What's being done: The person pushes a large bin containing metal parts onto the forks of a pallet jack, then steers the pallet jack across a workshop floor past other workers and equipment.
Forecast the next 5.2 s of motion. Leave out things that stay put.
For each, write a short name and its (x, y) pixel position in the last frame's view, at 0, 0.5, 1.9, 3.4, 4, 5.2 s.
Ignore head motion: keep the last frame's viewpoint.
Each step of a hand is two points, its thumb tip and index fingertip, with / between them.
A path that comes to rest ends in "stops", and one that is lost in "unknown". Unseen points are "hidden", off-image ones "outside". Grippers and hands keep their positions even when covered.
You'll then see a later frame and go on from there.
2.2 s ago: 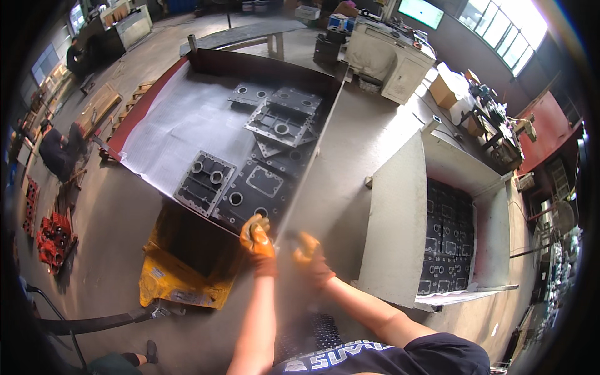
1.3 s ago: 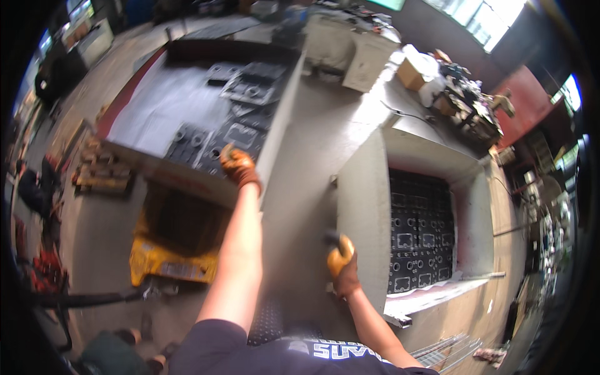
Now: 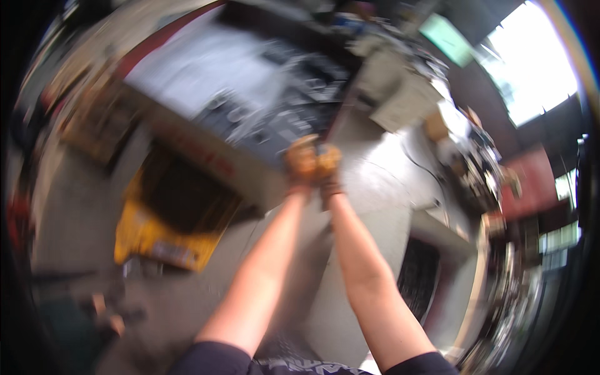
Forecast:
yellow pallet jack with black handle: (161, 242) (161, 242) (114, 264) (89, 278) (89, 284) (73, 275)
left hand: (317, 148)/(312, 137) (208, 319)/(201, 319) unknown
right hand: (315, 158)/(319, 149) (321, 139)/(317, 140) unknown

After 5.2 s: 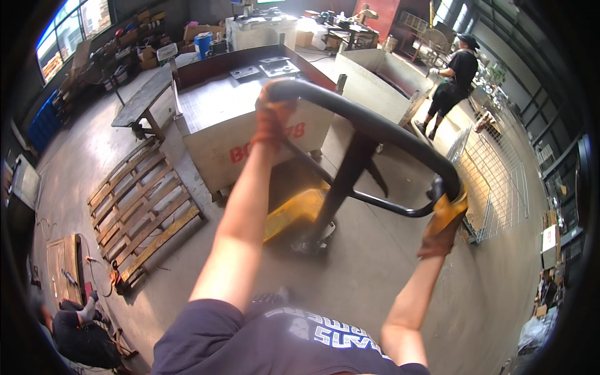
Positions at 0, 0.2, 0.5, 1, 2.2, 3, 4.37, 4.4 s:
large metal bin with red interior and white lining: (248, 112) (249, 106) (252, 97) (252, 90) (310, 97) (356, 88) (369, 80) (368, 79)
yellow pallet jack with black handle: (302, 214) (294, 218) (284, 193) (285, 143) (380, 137) (431, 128) stops
left hand: (293, 91)/(290, 84) (297, 80)/(291, 64) (295, 82)/(292, 71) (328, 76)/(327, 58) (392, 70)/(390, 60) (418, 92)/(416, 81) (415, 88)/(416, 84) (414, 88)/(415, 83)
right hand: (442, 182)/(448, 173) (418, 208)/(428, 201) (426, 222)/(430, 215) (425, 198)/(428, 207) (482, 152)/(486, 158) (484, 120)/(484, 122) (448, 87)/(448, 84) (447, 86)/(446, 83)

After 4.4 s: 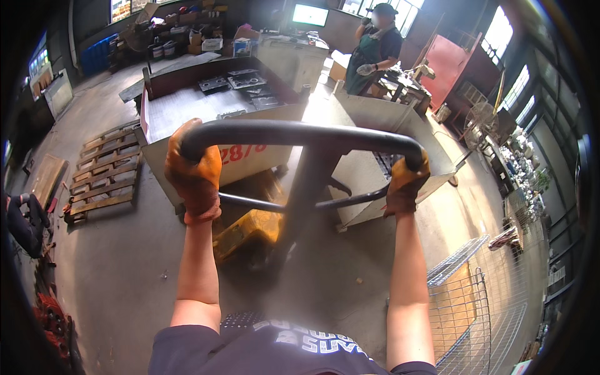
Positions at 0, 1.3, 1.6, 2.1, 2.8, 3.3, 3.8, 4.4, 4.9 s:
large metal bin with red interior and white lining: (220, 114) (223, 94) (243, 82) (296, 65) (293, 65) (308, 71) (297, 50) (273, 47) (272, 51)
yellow pallet jack with black handle: (258, 230) (256, 172) (271, 155) (317, 118) (322, 128) (335, 126) (324, 94) (292, 87) (287, 102)
left hand: (208, 134)/(197, 124) (260, 123)/(245, 110) (267, 120)/(252, 110) (290, 130)/(269, 125) (298, 127)/(280, 124) (340, 131)/(334, 129) (349, 135)/(349, 142) (308, 136)/(308, 148) (238, 132)/(238, 141)
right hand: (405, 154)/(405, 148) (340, 82)/(343, 82) (343, 75)/(339, 73) (321, 65)/(321, 66) (306, 64)/(307, 63) (302, 57)/(303, 58) (287, 56)/(282, 56) (251, 63)/(249, 58) (267, 59)/(264, 57)

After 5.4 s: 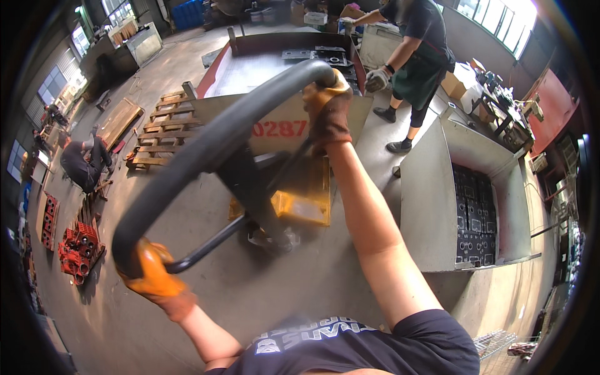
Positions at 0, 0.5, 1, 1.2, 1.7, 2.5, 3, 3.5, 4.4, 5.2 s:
large metal bin with red interior and white lining: (281, 94) (269, 91) (264, 92) (257, 91) (247, 107) (248, 100) (262, 87) (262, 88) (253, 78) (253, 78)
yellow pallet jack with black handle: (279, 208) (258, 208) (227, 232) (217, 233) (208, 227) (208, 202) (222, 189) (201, 182) (234, 158) (198, 152)
left hand: (140, 238)/(141, 233) (114, 218)/(115, 213) (121, 172)/(121, 171) (126, 157)/(125, 156) (123, 127)/(125, 133) (143, 90)/(139, 91) (159, 73)/(159, 75) (158, 87)/(158, 86) (146, 106)/(148, 112) (146, 99)/(147, 103)
right hand: (307, 81)/(313, 77) (318, 102)/(323, 99) (317, 109)/(322, 108) (324, 102)/(323, 103) (322, 93)/(323, 97) (316, 73)/(319, 76) (334, 61)/(339, 53) (301, 92)/(304, 80) (240, 119)/(228, 118) (302, 82)/(271, 89)

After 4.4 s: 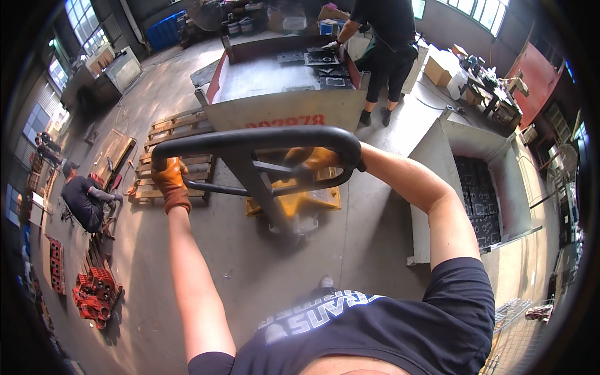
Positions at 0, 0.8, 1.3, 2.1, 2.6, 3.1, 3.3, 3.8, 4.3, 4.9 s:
yellow pallet jack with black handle: (292, 202) (273, 203) (276, 208) (260, 214) (260, 201) (256, 183) (255, 181) (260, 189) (262, 225) (267, 295)
left hand: (171, 152)/(176, 159) (172, 146)/(175, 151) (175, 142)/(177, 147) (178, 141)/(182, 148) (174, 148)/(172, 147) (164, 156)/(162, 150) (158, 165)/(158, 158) (165, 187)/(165, 182) (157, 228)/(157, 221) (140, 277)/(142, 271)
right hand: (298, 166)/(281, 163) (374, 138)/(329, 135) (318, 153)/(298, 144) (302, 144)/(304, 132) (305, 151)/(287, 119) (302, 166)/(293, 148) (293, 173)/(288, 153) (299, 208)/(294, 186) (299, 276)/(285, 243) (268, 372)/(273, 360)

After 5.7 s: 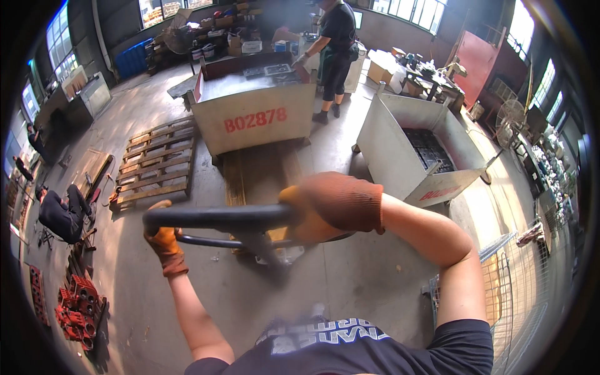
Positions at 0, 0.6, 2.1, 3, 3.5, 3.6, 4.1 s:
yellow pallet jack with black handle: (270, 230) (258, 244) (278, 250) stops
left hand: (168, 212)/(166, 205) (164, 213)/(164, 206) (138, 232)/(145, 236) (322, 291)/(318, 290) (341, 271)/(335, 275) (345, 266)/(339, 271) (437, 207)/(432, 206)
right hand: (301, 231)/(300, 218) (271, 286)/(276, 268) (368, 363)/(368, 361) (388, 342)/(386, 345) (425, 302)/(422, 304) (428, 294)/(425, 296) (453, 245)/(450, 244)

